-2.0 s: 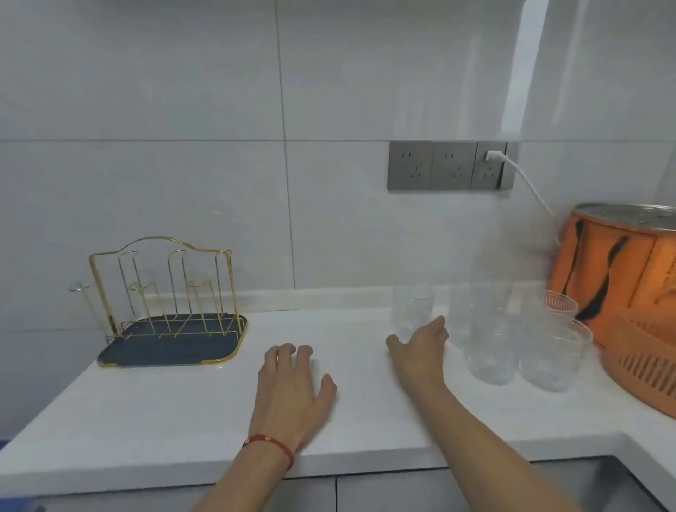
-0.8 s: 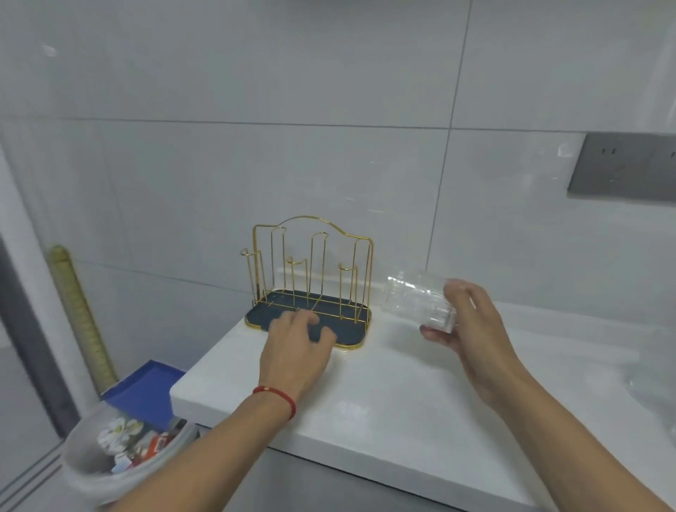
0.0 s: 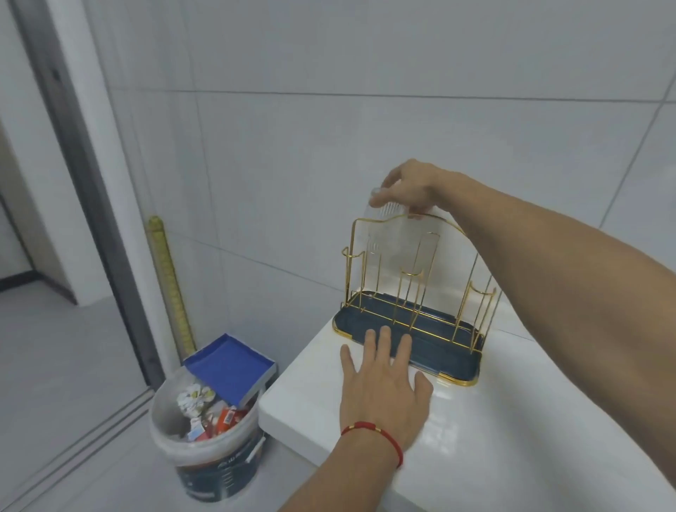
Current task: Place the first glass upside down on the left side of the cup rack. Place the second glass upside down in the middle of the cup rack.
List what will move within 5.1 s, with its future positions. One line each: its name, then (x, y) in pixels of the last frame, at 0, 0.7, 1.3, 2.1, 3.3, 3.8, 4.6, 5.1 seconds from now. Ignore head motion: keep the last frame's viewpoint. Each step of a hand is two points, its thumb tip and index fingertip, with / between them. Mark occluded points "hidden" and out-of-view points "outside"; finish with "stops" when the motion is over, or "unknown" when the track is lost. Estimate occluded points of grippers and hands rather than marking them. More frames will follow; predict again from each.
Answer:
clear ribbed drinking glass: (387, 220) (376, 250) stops
clear ribbed drinking glass: outside outside outside outside outside (460, 186) (423, 257) (425, 262)
left hand: (421, 368)/(407, 329) (418, 366)/(400, 332) (565, 422)/(566, 404) outside (454, 380)/(430, 343) (444, 387)/(425, 360) (442, 387)/(423, 356) (446, 388)/(432, 362)
right hand: (369, 202)/(384, 194) (414, 180)/(403, 173) outside outside outside (455, 169)/(471, 147) (433, 256)/(416, 230) (570, 240)/(553, 229)

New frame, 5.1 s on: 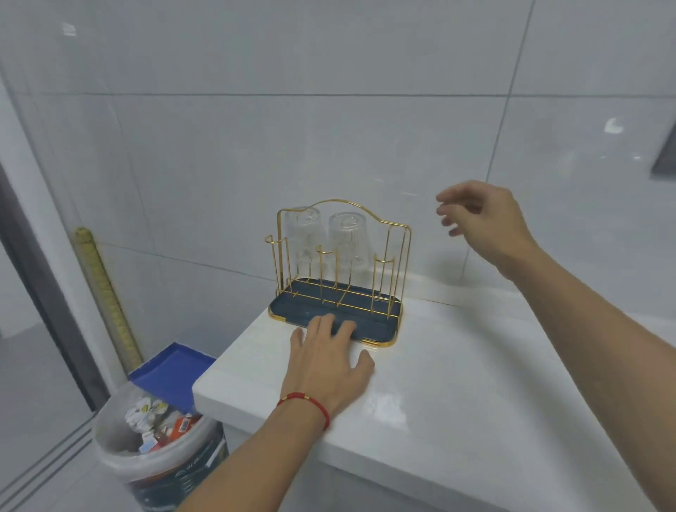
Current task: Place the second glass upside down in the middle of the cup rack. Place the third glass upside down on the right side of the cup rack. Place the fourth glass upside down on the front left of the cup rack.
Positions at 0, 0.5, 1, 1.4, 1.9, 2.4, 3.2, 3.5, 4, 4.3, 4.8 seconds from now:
clear ribbed drinking glass: outside outside outside outside (549, 373) (500, 217) (395, 240) (392, 247) stops
left hand: (365, 350)/(356, 331) (440, 356)/(428, 378) (618, 377)/(559, 417) (599, 364)/(570, 426) (549, 354)/(509, 323) (393, 350)/(385, 328) (389, 355)/(389, 346) (387, 353)/(389, 343) (391, 358)/(391, 343) (518, 380)/(517, 354) (652, 423)/(630, 387)
right hand: (451, 212)/(438, 205) (645, 437)/(624, 410) outside outside (541, 405)/(571, 334) (497, 212)/(514, 182) (395, 240)/(392, 209) (394, 248)/(391, 216) (529, 359)/(513, 329) (672, 410)/outside outside

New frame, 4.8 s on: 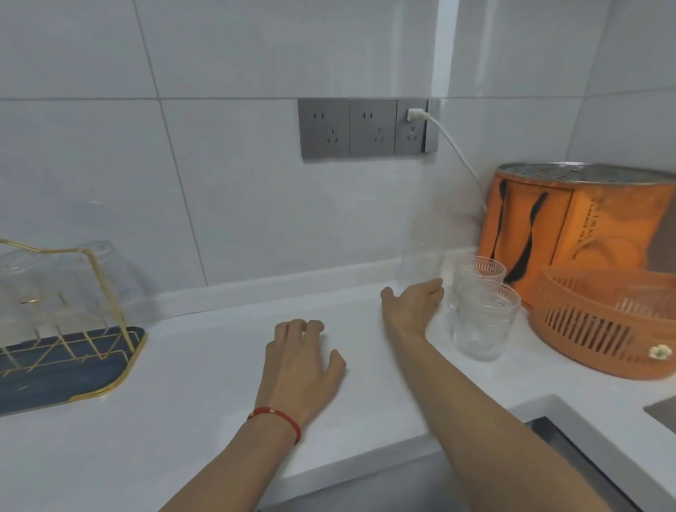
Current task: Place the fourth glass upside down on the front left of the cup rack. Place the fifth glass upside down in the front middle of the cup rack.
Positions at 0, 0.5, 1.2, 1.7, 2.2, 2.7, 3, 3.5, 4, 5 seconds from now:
clear ribbed drinking glass: (420, 273) (409, 268) (249, 327) outside outside outside outside stops
clear ribbed drinking glass: (486, 320) (486, 320) (486, 320) (486, 320) (486, 320) (486, 320) (486, 320) (486, 320) (483, 310) (99, 357)
left hand: (333, 349)/(324, 327) (336, 348)/(327, 329) (224, 302)/(201, 295) outside outside/(3, 405) outside/(4, 409) outside (296, 362)/(291, 334) (355, 376)/(345, 339) (48, 393)/(69, 389)
right hand: (388, 289)/(442, 283) (391, 277)/(427, 280) (233, 364)/(262, 299) outside outside outside outside (393, 339)/(398, 320) (454, 321)/(513, 319) (111, 348)/(129, 303)

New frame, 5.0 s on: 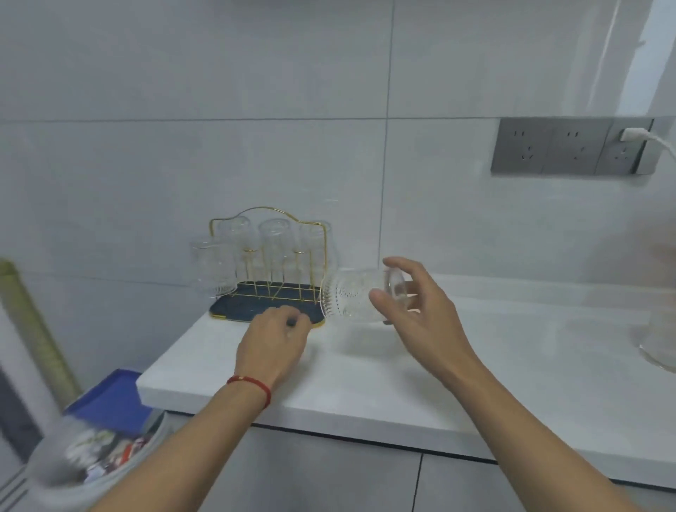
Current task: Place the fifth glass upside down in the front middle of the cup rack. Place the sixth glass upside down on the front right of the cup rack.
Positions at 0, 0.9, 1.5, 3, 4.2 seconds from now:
clear ribbed drinking glass: (362, 295) (255, 269) stops
clear ribbed drinking glass: (662, 336) hidden hidden (521, 330) (301, 271)
left hand: (305, 313)/(306, 316) (298, 343)/(287, 318) (301, 339)/(299, 327) (553, 332)/(500, 291) (321, 345)/(310, 327)
right hand: (372, 290)/(381, 263) (234, 249)/(256, 239) (375, 310)/(367, 298) (519, 359)/(546, 306) (289, 255)/(286, 231)

